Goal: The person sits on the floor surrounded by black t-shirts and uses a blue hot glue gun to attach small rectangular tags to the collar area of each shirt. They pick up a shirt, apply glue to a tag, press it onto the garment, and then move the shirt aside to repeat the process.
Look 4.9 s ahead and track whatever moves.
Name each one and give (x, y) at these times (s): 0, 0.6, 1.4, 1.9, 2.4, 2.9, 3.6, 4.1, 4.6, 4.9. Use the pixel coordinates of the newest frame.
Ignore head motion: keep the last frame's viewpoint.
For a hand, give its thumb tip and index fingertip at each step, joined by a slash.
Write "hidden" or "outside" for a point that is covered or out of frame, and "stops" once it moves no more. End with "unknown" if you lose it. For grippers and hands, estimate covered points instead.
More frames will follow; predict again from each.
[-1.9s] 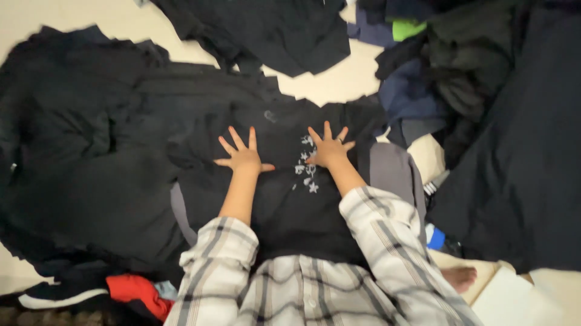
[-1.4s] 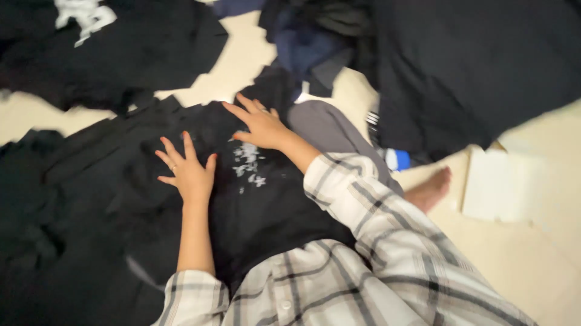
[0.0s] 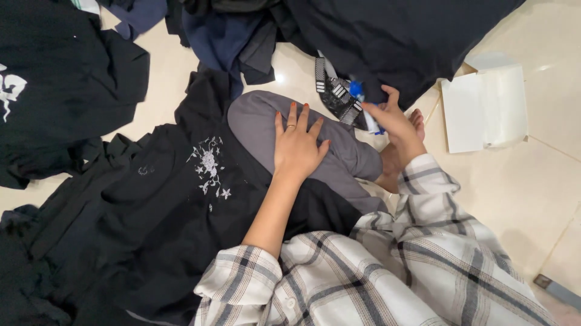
blue tagging gun: (361, 100) (346, 97) (320, 82) (301, 91) (299, 86) (170, 127) (161, 149) (157, 153) stops
black and white striped tag: hidden (310, 81) (310, 81) (309, 77) (231, 110) (98, 167) (76, 192) (76, 195) (73, 185) (71, 184)
left hand: (328, 141)/(320, 121) (326, 142)/(318, 121) (324, 143)/(316, 122) (326, 143)/(318, 123) (300, 143)/(299, 130) (129, 181)/(112, 166) (113, 177)/(102, 165) (108, 179)/(103, 166) (89, 185)/(71, 175) (85, 192)/(65, 187)
right hand: (362, 103)/(382, 88) (345, 112)/(378, 74) (310, 97)/(316, 83) (302, 106)/(306, 89) (298, 105)/(299, 89) (148, 158)/(140, 134) (128, 166)/(133, 167) (123, 168)/(130, 172) (124, 172)/(129, 175) (127, 173)/(126, 174)

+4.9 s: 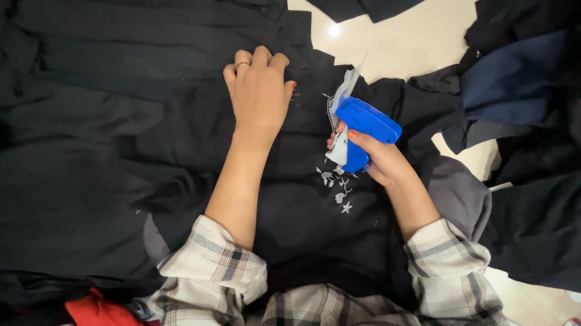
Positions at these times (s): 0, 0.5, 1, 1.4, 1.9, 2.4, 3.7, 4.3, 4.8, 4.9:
blue tagging gun: (364, 129) (359, 129) (350, 126) (352, 126) (352, 126) (356, 124) (360, 124) (360, 125) (381, 116) (381, 114)
black and white striped tag: (331, 113) (330, 118) (319, 117) (321, 113) (319, 112) (325, 107) (320, 108) (319, 100) (299, 91) (297, 93)
left hand: (285, 84)/(283, 64) (299, 82)/(300, 82) (306, 82)/(307, 82) (308, 82)/(311, 81) (310, 82)/(312, 82) (308, 85)/(313, 84) (320, 100)/(327, 89) (318, 93)/(318, 85) (290, 82)/(299, 68) (285, 84)/(301, 68)
right hand: (349, 136)/(341, 129) (359, 127)/(338, 128) (349, 118)/(328, 127) (352, 119)/(330, 127) (345, 124)/(330, 123) (347, 125)/(332, 120) (338, 123)/(337, 113) (338, 126)/(335, 120) (363, 111)/(356, 108) (364, 111)/(356, 109)

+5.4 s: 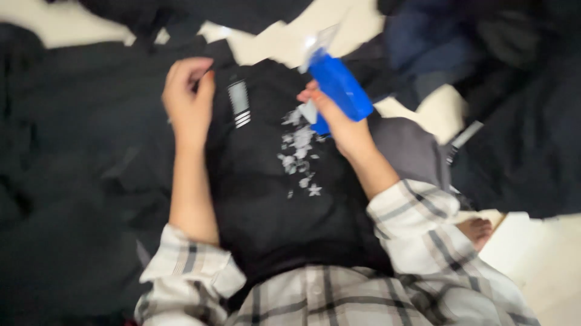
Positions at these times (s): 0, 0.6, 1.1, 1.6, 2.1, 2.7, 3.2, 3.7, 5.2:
blue tagging gun: (337, 91) (487, 169) (463, 171) (443, 177) stops
black t-shirt with white floral print: (271, 181) (271, 181) (271, 181) (271, 181) (262, 148) (294, 150) (553, 227) outside outside
black and white striped tag: (239, 103) (239, 103) (239, 103) (239, 103) (239, 103) (297, 74) hidden hidden outside
left hand: (212, 76)/(212, 66) (464, 199)/(476, 202) (457, 205)/(457, 201) (205, 95)/(207, 85) (190, 111)/(176, 105) (215, 104)/(206, 90) (547, 170)/(555, 167) outside (473, 194)/(475, 191)
right hand: (315, 93)/(314, 84) (491, 170)/(524, 167) (488, 182)/(515, 183) (398, 92)/(405, 74) (325, 71)/(334, 37) (484, 55)/(495, 50) unknown

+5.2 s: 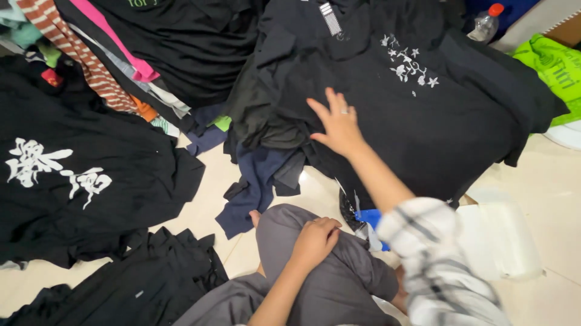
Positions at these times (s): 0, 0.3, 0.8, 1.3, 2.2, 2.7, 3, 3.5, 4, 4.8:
black t-shirt with white floral print: (386, 109) (387, 115) (373, 112) stops
left hand: (336, 232)/(338, 228) (336, 232)/(338, 229) (326, 228)/(330, 227) (227, 254)/(226, 242) outside outside outside outside outside outside
right hand: (318, 136)/(314, 100) (311, 111)/(298, 83) (333, 123)/(331, 103) (237, 193)/(224, 173) outside outside outside outside outside outside

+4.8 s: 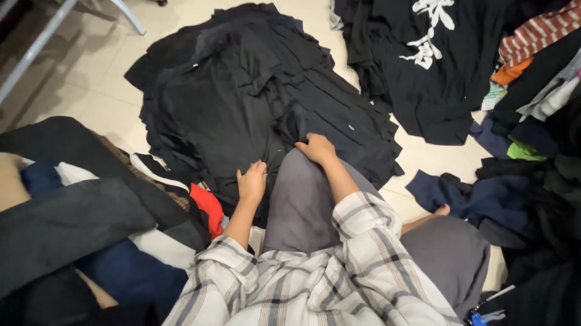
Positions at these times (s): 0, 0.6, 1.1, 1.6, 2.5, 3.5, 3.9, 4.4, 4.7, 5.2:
plain black t-shirt: (234, 127) (251, 104) (244, 99) (251, 101) (363, 215) (327, 205) (341, 202) (365, 170) (367, 163) (383, 199)
left hand: (267, 176)/(266, 173) (203, 109)/(198, 109) (294, 149)/(289, 144) (241, 115)/(245, 107) (337, 266)/(347, 265) (317, 215)/(328, 200) (329, 150)/(326, 129) (373, 135)/(378, 103) (312, 216)/(330, 191) (295, 193)/(318, 187)
right hand: (297, 142)/(305, 139) (329, 80)/(326, 78) (294, 97)/(290, 92) (328, 93)/(322, 88) unknown

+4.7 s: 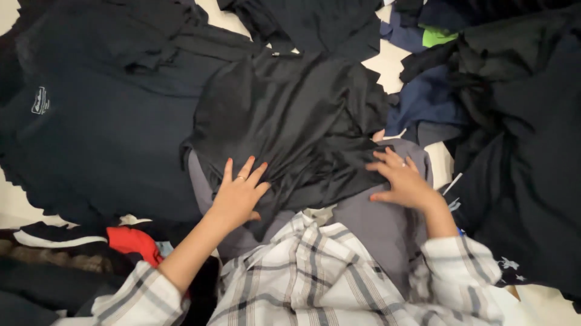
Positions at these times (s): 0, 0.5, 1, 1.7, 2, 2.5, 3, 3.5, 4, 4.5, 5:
blue tagging gun: (444, 253) (444, 253) (444, 253) (444, 253) (444, 253) (490, 289) (467, 285) (471, 302) (467, 290) (488, 302) (491, 309)
plain black t-shirt: (290, 136) (312, 176) (305, 206) (296, 185) stops
black and white striped tag: hidden hidden hidden hidden hidden hidden (449, 278) (456, 284) (456, 277) (463, 280) (465, 283)
left hand: (260, 218)/(266, 183) (208, 224)/(231, 204) (278, 154)/(283, 133) (272, 153)/(266, 135) (311, 147)/(310, 130) (465, 282)/(491, 276) (431, 288)/(435, 275) (437, 293)/(439, 281) (439, 294)/(441, 283) (449, 287)/(460, 273) (459, 282)/(466, 278)
right hand: (373, 193)/(371, 168) (476, 251)/(473, 248) (363, 174)/(361, 160) (313, 170)/(317, 155) (344, 151)/(348, 134) (467, 284)/(486, 284) (440, 278)/(455, 290) (448, 287)/(448, 296) (447, 277)/(447, 275) (463, 294)/(466, 291) (465, 305)/(467, 305)

